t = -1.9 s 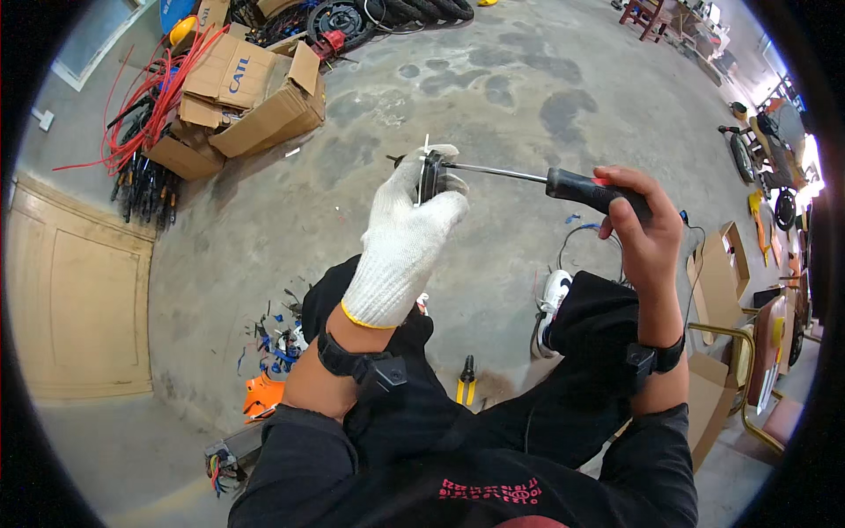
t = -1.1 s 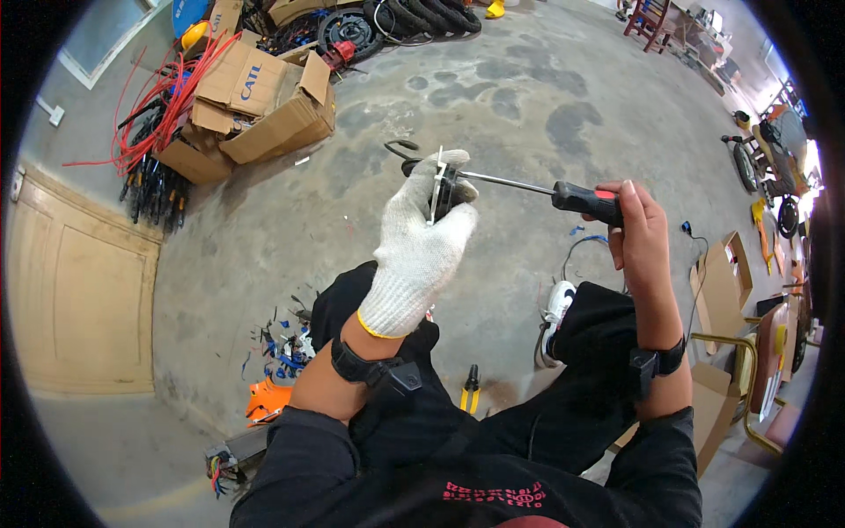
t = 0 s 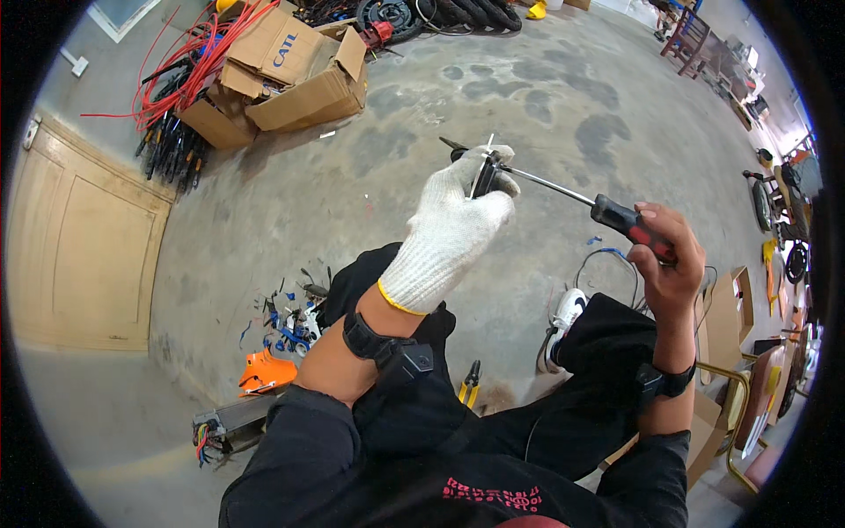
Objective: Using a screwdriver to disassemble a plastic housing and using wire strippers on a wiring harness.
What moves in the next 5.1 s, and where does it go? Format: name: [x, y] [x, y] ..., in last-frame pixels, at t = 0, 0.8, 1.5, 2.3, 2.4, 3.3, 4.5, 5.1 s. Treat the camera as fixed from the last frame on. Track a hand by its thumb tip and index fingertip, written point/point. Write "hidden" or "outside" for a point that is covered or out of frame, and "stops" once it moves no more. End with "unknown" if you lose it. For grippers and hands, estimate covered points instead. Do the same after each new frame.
black and red screwdriver: [602, 210] [643, 201] [643, 173] hidden hidden hidden [508, 452] hidden
black plastic housing with metal plate: [485, 173] [530, 164] [501, 140] [299, 286] [291, 291] [308, 291] hidden hidden
left hand: [508, 206]/[510, 167] [528, 181]/[533, 159] [518, 172]/[516, 165] [304, 290]/[299, 284] [297, 298]/[294, 292] [308, 312]/[298, 303] [449, 175]/[456, 158] [420, 154]/[422, 143]
right hand: [627, 245]/[644, 216] [677, 246]/[686, 214] [687, 186]/[666, 187] [628, 266]/[628, 265] [569, 336]/[574, 337] [467, 339]/[503, 329] [518, 455]/[520, 457] [539, 428]/[537, 428]

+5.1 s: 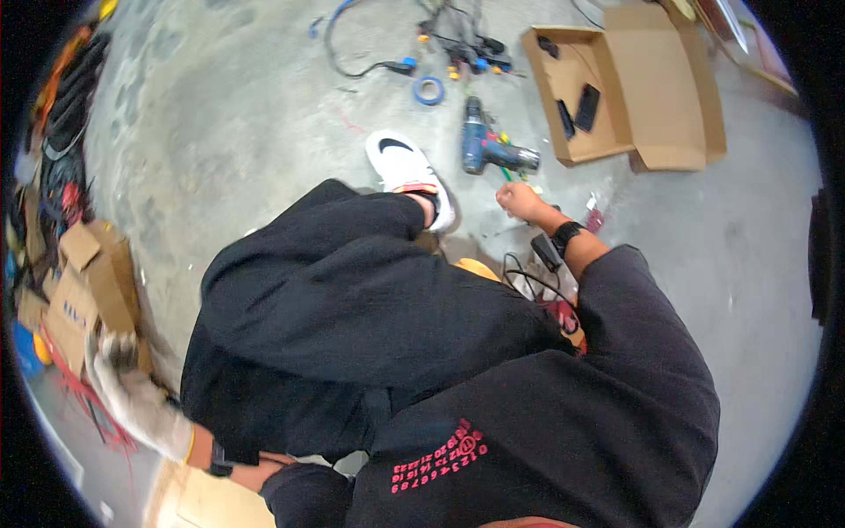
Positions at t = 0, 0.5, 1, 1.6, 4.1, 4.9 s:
yellow-handled wire strippers: hidden [301, 380] [387, 281] [422, 241] hidden hidden
left hand: [98, 358]/[95, 335] [99, 359]/[94, 328] [97, 341]/[100, 319] [94, 306]/[99, 283] [79, 172]/[105, 134] [78, 192]/[98, 156]
right hand: [501, 197]/[502, 196] outside [379, 224]/[391, 206] [402, 230]/[405, 226] [469, 7]/[477, 12] [453, 41]/[460, 41]

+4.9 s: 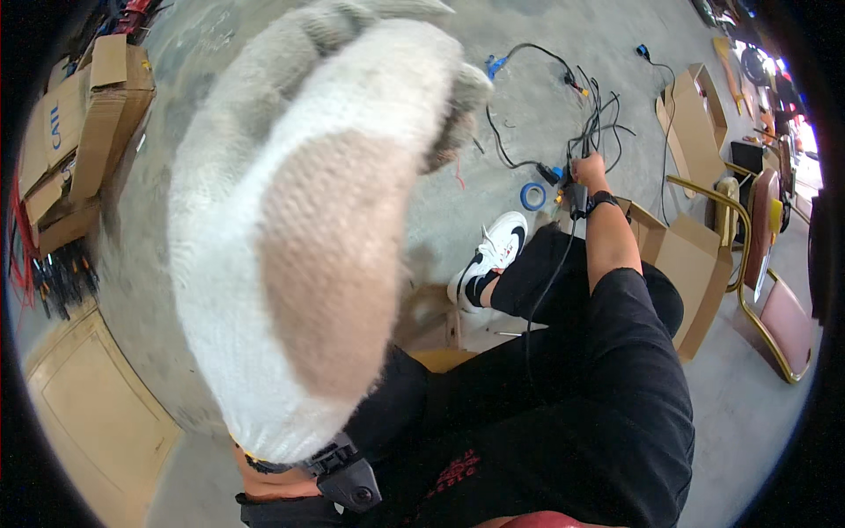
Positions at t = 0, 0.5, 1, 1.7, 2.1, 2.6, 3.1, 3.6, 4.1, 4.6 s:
yellow-handled wire strippers: hidden hidden [642, 178] [678, 142] [593, 180] [604, 266] [706, 438] [392, 140] [371, 147] [383, 180]
black cable with blue connector: hidden hidden [638, 145] [665, 104] [559, 133] [221, 261] [219, 93] [250, 107] [305, 188] [342, 201]
left hand: [372, 34]/[412, 21] [453, 51]/[448, 15] [530, 22]/[533, 24] [445, 52]/[460, 46] [515, 80]/outside unknown
right hand: [571, 159]/[575, 162] [567, 162]/[571, 161] [636, 154]/[635, 154] [685, 116]/[679, 110] [562, 178]/[554, 171] [618, 289]/[606, 195] [678, 460]/[692, 373] [367, 146]/[342, 65] [416, 172]/[386, 37] [421, 191]/[372, 11]

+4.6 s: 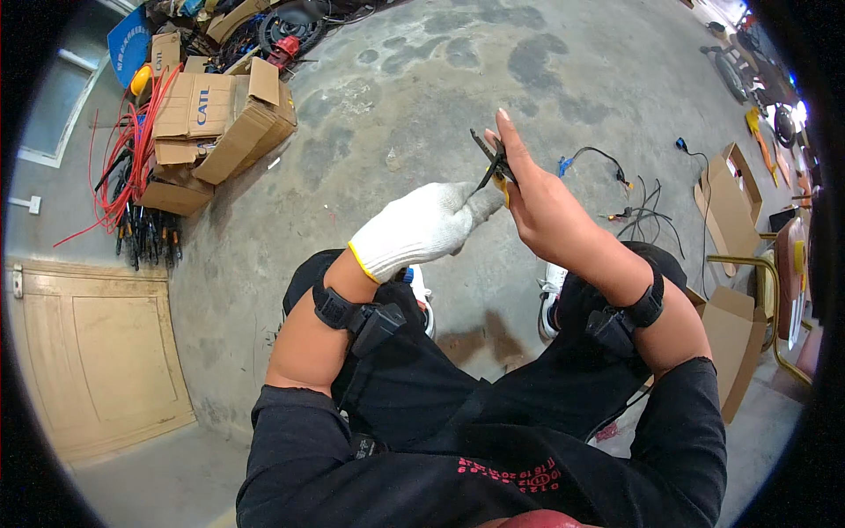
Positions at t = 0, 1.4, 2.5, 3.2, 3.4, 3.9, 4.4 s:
yellow-handled wire strippers: [502, 172] [497, 191] [498, 162] [503, 193] [504, 189] [508, 189] [504, 171]
black cable with blue connector: [478, 189] [480, 197] [453, 163] [464, 197] [464, 199] [473, 181] [461, 166]
left hand: [497, 195]/[472, 220] [496, 210]/[478, 223] [474, 167]/[482, 174] [470, 208]/[480, 236] [474, 205]/[490, 240] [467, 191]/[471, 188] [448, 180]/[453, 176]
right hand: [514, 185]/[507, 111] [502, 209]/[465, 129] [523, 199]/[503, 146] [523, 216]/[490, 172] [526, 217]/[489, 171] [532, 225]/[497, 198] [525, 206]/[504, 182]

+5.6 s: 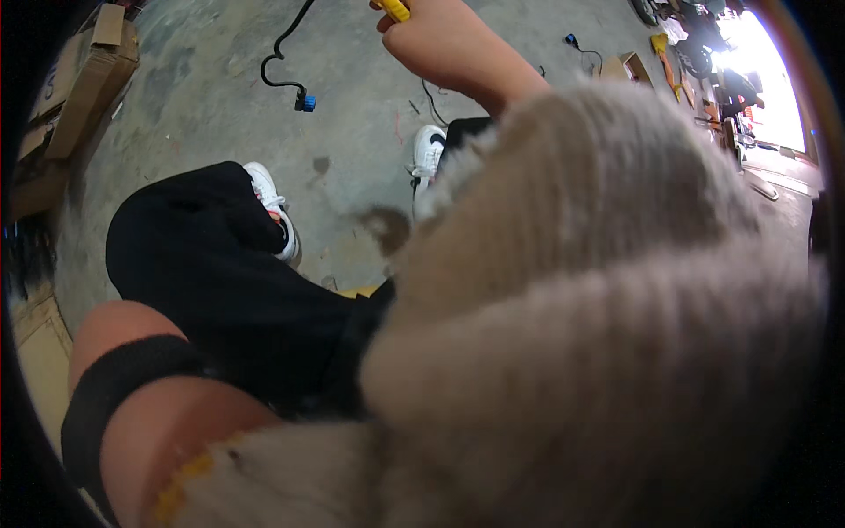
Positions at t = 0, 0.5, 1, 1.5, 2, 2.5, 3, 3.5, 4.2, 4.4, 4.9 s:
yellow-handled wire strippers: [392, 8] outside [374, 18] outside [355, 18] [356, 18] [355, 21] [351, 18] [350, 39] [346, 42] [336, 56]
black cable with blue connector: [279, 46] [279, 26] outside outside [308, 8] [301, 3] [307, 2] [291, 4] [294, 23] [294, 28] [289, 35]
left hand: [397, 339]/[384, 331] [299, 285]/[283, 272] outside/[337, 12] outside/[308, 11] [296, 24]/[307, 34] [297, 13]/[322, 28] [295, 13]/[296, 20] [286, 10]/[303, 32] [286, 33]/[290, 35] [285, 39]/[295, 55] [279, 44]/[284, 66]
right hand: [394, 35]/[385, 21] [395, 37]/[376, 23] [396, 55]/[351, 5] [379, 29]/outside [393, 51]/[344, 35] [385, 53]/[341, 34] [374, 61]/[342, 55] [386, 58]/[340, 45] [385, 78]/[344, 67] [385, 80]/[321, 40] [348, 95]/[311, 39]

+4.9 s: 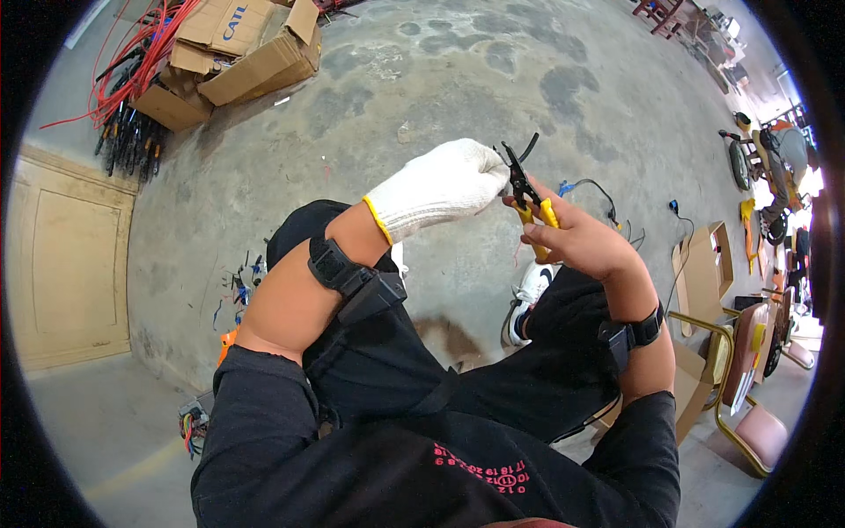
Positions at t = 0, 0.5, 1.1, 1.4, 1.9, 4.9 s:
yellow-handled wire strippers: [529, 202] [524, 197] [525, 199] [524, 197] [525, 192] [552, 185]
left hand: [502, 177]/[492, 189] [496, 179]/[490, 187] [500, 179]/[490, 188] [500, 181]/[492, 189] [505, 176]/[499, 191] [529, 168]/[529, 191]
right hand: [530, 237]/[513, 177] [534, 240]/[509, 171] [537, 234]/[511, 177] [533, 230]/[512, 183] [526, 221]/[526, 216] [555, 218]/[533, 179]

